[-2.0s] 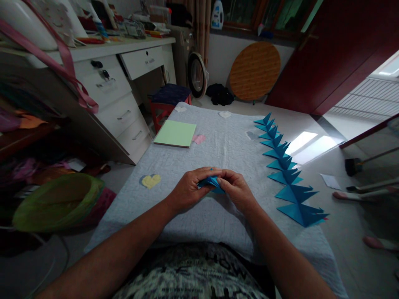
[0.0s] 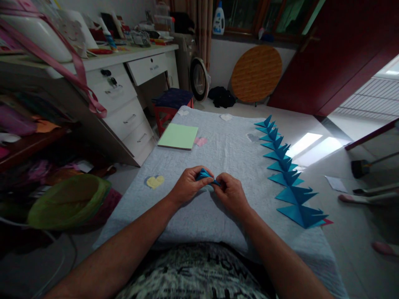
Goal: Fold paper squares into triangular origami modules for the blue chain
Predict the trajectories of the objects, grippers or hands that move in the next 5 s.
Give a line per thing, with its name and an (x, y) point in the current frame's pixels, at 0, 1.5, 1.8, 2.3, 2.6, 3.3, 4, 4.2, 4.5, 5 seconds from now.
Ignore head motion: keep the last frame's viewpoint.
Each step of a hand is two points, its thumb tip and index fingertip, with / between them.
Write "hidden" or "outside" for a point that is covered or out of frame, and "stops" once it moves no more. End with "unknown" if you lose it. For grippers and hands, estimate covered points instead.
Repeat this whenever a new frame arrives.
blue folded origami paper: (208, 178) (209, 181) (209, 183) (209, 184) (210, 186) (216, 188) (215, 187) (215, 191) (216, 194) (216, 196)
left hand: (214, 180)/(212, 179) (207, 177)/(207, 173) (210, 180)/(210, 178) (209, 178)/(205, 181) (213, 181)/(209, 185) (218, 186)/(216, 187) (217, 184)/(215, 182) (218, 185)/(214, 187) (218, 188)/(217, 188) (221, 188)/(217, 189)

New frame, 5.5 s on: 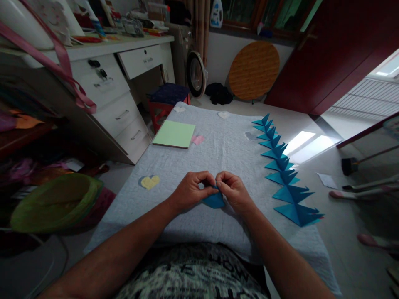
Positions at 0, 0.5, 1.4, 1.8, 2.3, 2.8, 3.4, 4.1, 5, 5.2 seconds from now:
blue folded origami paper: (214, 198) (213, 197) (215, 203) (212, 192) (207, 184) (207, 181) (213, 177) (213, 172) (219, 165) (219, 166)
left hand: (218, 190)/(214, 189) (217, 188)/(214, 182) (221, 186)/(217, 188) (219, 180)/(216, 180) (214, 174)/(210, 175) (213, 172)/(207, 173) (213, 172)/(219, 164) (215, 170)/(206, 157) (215, 175)/(219, 174) (215, 176)/(218, 173)
right hand: (215, 182)/(218, 187) (215, 182)/(217, 187) (218, 180)/(222, 192) (215, 183)/(219, 189) (215, 183)/(219, 190) (217, 181)/(217, 192) (219, 178)/(213, 182) (221, 176)/(224, 170) (229, 171)/(232, 172) (229, 171)/(231, 171)

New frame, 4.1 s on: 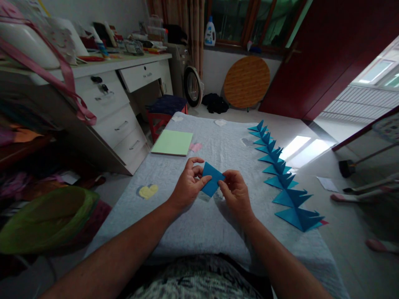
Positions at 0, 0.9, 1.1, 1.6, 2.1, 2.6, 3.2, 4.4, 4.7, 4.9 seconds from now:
blue folded origami paper: (212, 179) (217, 171) (217, 172) (217, 172) (217, 174) (217, 177) (218, 177) (214, 181) stops
left hand: (213, 176)/(204, 163) (213, 181)/(218, 179) (213, 182)/(217, 179) (212, 182)/(217, 180) (213, 184)/(219, 182) (212, 185)/(220, 183) (211, 186)/(221, 183) (210, 185)/(216, 184) (211, 186)/(220, 184) (210, 185)/(221, 183)
right hand: (219, 182)/(223, 176) (227, 177)/(230, 177) (227, 177)/(230, 176) (228, 177)/(230, 176) (229, 177)/(230, 175) (228, 179)/(228, 178) (229, 178)/(228, 176) (223, 187)/(217, 179) (227, 185)/(218, 177) (229, 183)/(224, 177)

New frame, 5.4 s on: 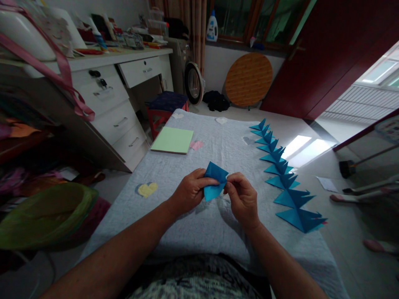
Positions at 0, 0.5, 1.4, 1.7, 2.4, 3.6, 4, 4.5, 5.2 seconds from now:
left hand: (210, 187)/(219, 185) (215, 190)/(221, 187) (210, 187)/(219, 185) (209, 187)/(216, 177) (212, 186)/(212, 183) (218, 184)/(212, 187) (217, 185)/(215, 187) (216, 190)/(216, 193) (219, 190)/(213, 195)
right hand: (227, 183)/(226, 187) (227, 183)/(225, 185) (224, 185)/(221, 185) (224, 184)/(216, 184) (224, 190)/(219, 181) (219, 185)/(218, 188) (218, 186)/(221, 187) (224, 182)/(221, 182) (219, 184)/(221, 190)

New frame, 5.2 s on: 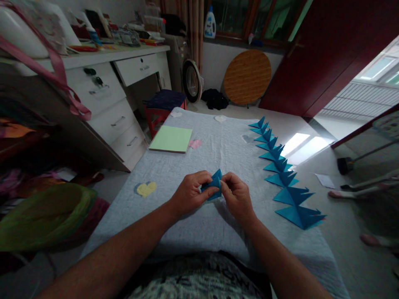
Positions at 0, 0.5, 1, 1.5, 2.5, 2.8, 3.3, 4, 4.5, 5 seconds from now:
blue folded origami paper: (214, 184) (213, 181) (213, 180) (212, 176) (211, 177) (213, 182) (214, 181) (215, 176) (211, 180) (212, 179)
left hand: (219, 188)/(213, 193) (218, 188)/(212, 190) (218, 186)/(217, 188) (217, 183)/(212, 186) (214, 187)/(212, 183) (216, 191)/(218, 190) (213, 188)/(216, 191) (209, 182)/(214, 182) (211, 179)/(210, 177) (209, 180)/(211, 179)
right hand: (219, 182)/(220, 188) (220, 186)/(221, 188) (220, 185)/(213, 186) (220, 183)/(219, 185) (216, 185)/(216, 190) (220, 184)/(220, 190) (217, 185)/(220, 191) (220, 184)/(214, 184) (217, 187)/(212, 186) (218, 190)/(214, 189)

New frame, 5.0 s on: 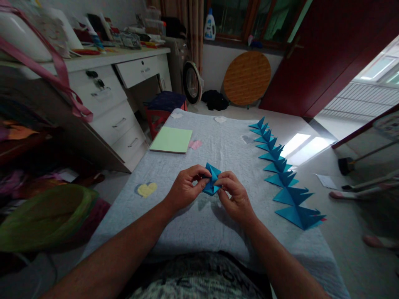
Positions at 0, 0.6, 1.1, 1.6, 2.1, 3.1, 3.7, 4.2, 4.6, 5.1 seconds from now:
blue folded origami paper: (211, 179) (210, 176) (211, 178) (208, 182) (209, 188) stops
left hand: (209, 180)/(211, 179) (208, 175)/(206, 175) (206, 177)/(208, 177) (215, 182)/(210, 174) (210, 181)/(209, 184) (214, 183)/(209, 186) (217, 186)/(210, 189) (218, 186)/(210, 188) (216, 185)/(209, 187) (214, 185)/(208, 187)
right hand: (218, 190)/(214, 189) (218, 187)/(218, 189) (216, 186)/(216, 189) (215, 187)/(215, 194) (215, 188)/(217, 197) (215, 187)/(214, 186) (213, 187)/(212, 189) stops

